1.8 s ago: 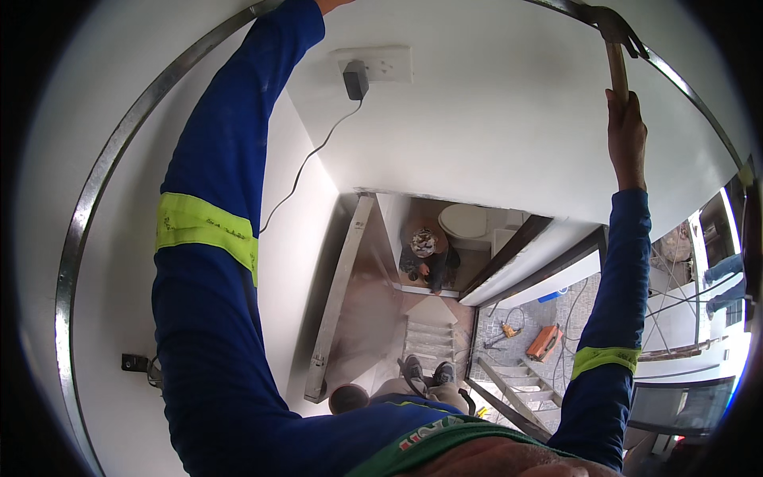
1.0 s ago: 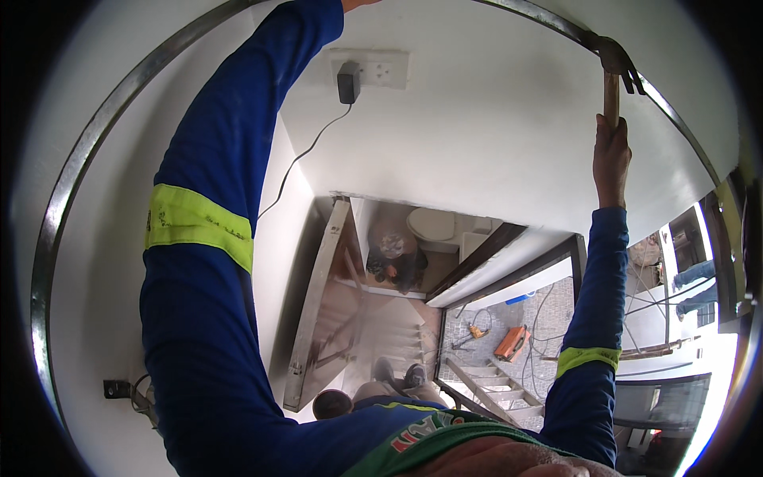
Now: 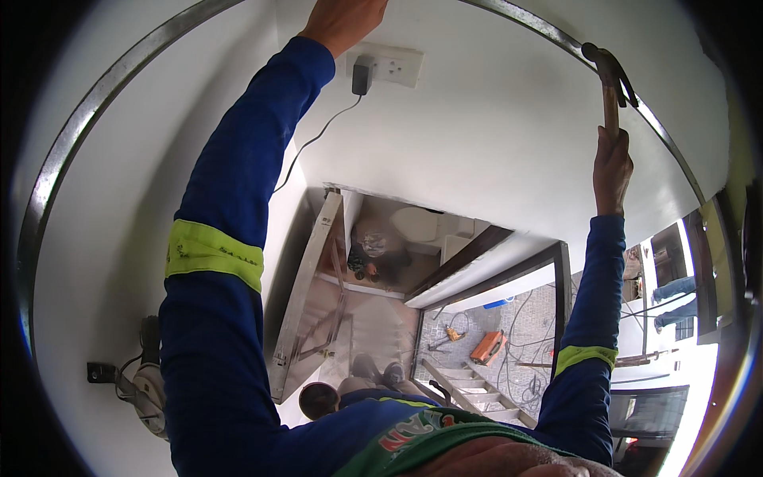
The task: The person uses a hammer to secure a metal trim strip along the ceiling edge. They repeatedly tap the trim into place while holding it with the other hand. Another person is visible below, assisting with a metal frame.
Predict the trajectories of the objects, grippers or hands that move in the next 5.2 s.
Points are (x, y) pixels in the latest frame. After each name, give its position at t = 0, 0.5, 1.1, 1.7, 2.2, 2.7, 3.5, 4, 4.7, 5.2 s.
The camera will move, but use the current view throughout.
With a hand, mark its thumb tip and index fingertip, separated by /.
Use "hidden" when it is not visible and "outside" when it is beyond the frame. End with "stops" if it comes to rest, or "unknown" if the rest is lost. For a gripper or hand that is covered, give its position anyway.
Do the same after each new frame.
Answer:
claw hammer with wooden handle: (610, 103) (523, 8) (523, 3) (563, 41) (561, 41) (564, 45) (566, 53) stops
right hand: (600, 124)/(609, 129) (527, 23)/(541, 15) (523, 12)/(537, 2) (565, 59)/(582, 55) (568, 62)/(580, 51) (569, 66)/(583, 57) (567, 68)/(580, 58) stops

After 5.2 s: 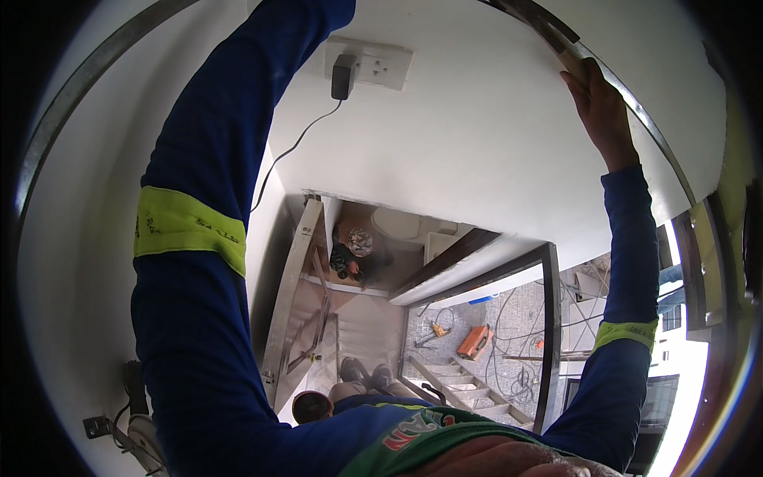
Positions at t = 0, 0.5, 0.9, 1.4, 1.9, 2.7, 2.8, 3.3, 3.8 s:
claw hammer with wooden handle: (565, 55) (562, 53) (549, 38) (542, 38) (554, 36) (533, 33) (545, 34) (538, 34) (560, 49)
right hand: (565, 75)/(578, 66) (556, 72)/(572, 64) (539, 60)/(558, 53) (534, 65)/(554, 56) (538, 61)/(556, 56) (530, 59)/(547, 52) (533, 58)/(553, 54) (537, 63)/(556, 58) (562, 77)/(577, 75)

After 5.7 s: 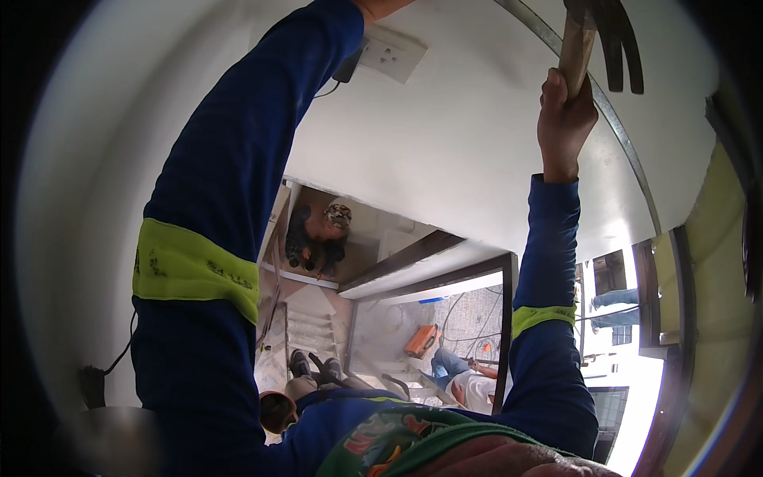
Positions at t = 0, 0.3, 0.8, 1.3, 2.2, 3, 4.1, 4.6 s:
claw hammer with wooden handle: (577, 50) (548, 47) (576, 53) (600, 83) (591, 122) (602, 112) (581, 55) (611, 98)
right hand: (547, 78)/(550, 86) (531, 68)/(543, 77) (552, 74)/(565, 80) (562, 86)/(565, 88) (551, 91)/(555, 91) (562, 100)/(561, 93) (555, 76)/(563, 83) (567, 98)/(565, 94)

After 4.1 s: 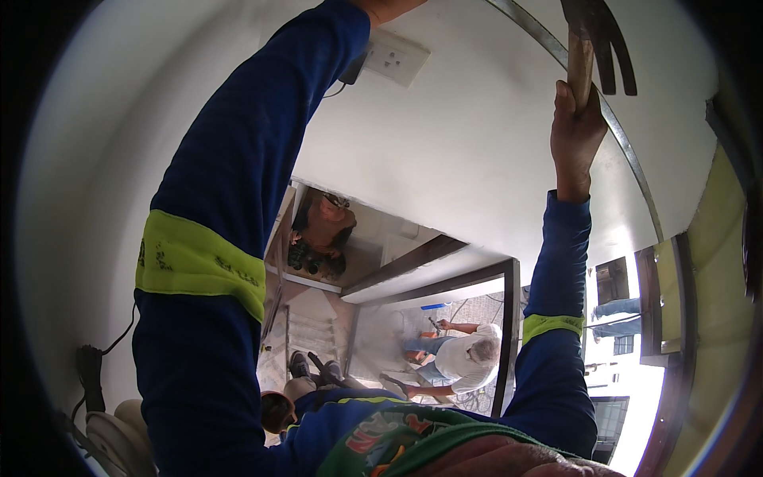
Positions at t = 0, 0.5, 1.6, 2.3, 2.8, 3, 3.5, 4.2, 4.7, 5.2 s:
claw hammer with wooden handle: (581, 63) (610, 104) (583, 63) (564, 79) (557, 64) (539, 59) (395, 360) (385, 393) (381, 390) (385, 409)
left hand: outside outside outside outside outside outside (472, 82)/(468, 48) (271, 392)/(269, 390) (256, 399)/(257, 392) (245, 394)/(243, 390)
right hand: (555, 83)/(564, 91) (565, 104)/(565, 101) (556, 78)/(563, 84) (534, 81)/(545, 83) (533, 78)/(544, 86) (527, 80)/(543, 95) (395, 372)/(403, 377) (381, 405)/(390, 408) (379, 403)/(386, 404) (380, 421)/(387, 421)

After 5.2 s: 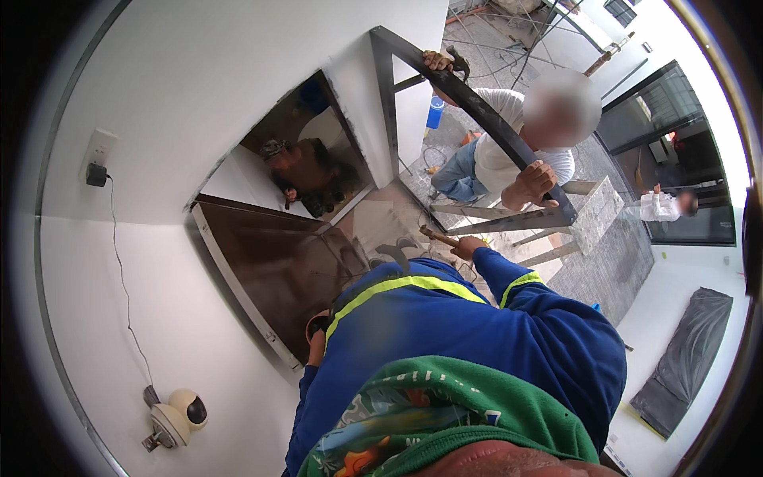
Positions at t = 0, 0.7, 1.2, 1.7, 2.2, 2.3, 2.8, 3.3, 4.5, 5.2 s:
claw hammer with wooden handle: (446, 240) (437, 245) (439, 246) (437, 246) (440, 253) (440, 254) (442, 258) (437, 248) (438, 236) (405, 208)
left hand: (331, 338)/(328, 336) (337, 345)/(334, 343) (336, 346)/(334, 344) (333, 336)/(330, 333) (324, 325)/(320, 323) (323, 327)/(319, 324) (322, 334)/(318, 331) (328, 328)/(324, 324) unknown
right hand: (451, 254)/(460, 248) (443, 258)/(454, 255) (445, 261)/(453, 257) (444, 261)/(452, 257) (444, 268)/(453, 266) (446, 271)/(453, 268) (445, 274)/(455, 272) (441, 264)/(452, 262) (443, 251)/(456, 247) (412, 227)/(427, 225)

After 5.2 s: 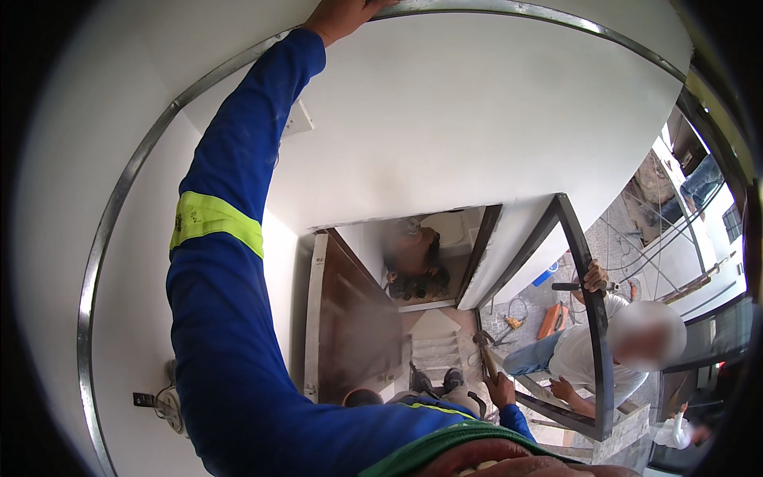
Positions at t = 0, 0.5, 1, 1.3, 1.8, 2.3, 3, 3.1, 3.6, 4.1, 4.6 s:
claw hammer with wooden handle: (488, 359) (482, 254) (485, 85) (474, 59) (468, 59) (474, 64) (473, 63) (467, 47) (504, 84) (501, 96) (464, 42)
left hand: outside (398, 1)/outside (403, 3)/outside (404, 2)/outside (402, 1)/outside (401, 1)/outside (402, 0)/outside (400, 1)/outside (369, 25)/(366, 22) (370, 19)/(367, 20) (370, 19)/(369, 17)
right hand: (483, 378)/(495, 382) (479, 281)/(490, 283) (472, 115)/(474, 126) (460, 86)/(468, 98) (452, 87)/(461, 92) (450, 82)/(462, 87) (452, 79)/(461, 83) (454, 78)/(465, 86) (475, 102)/(476, 106) (475, 104)/(470, 90) (454, 64)/(465, 77)

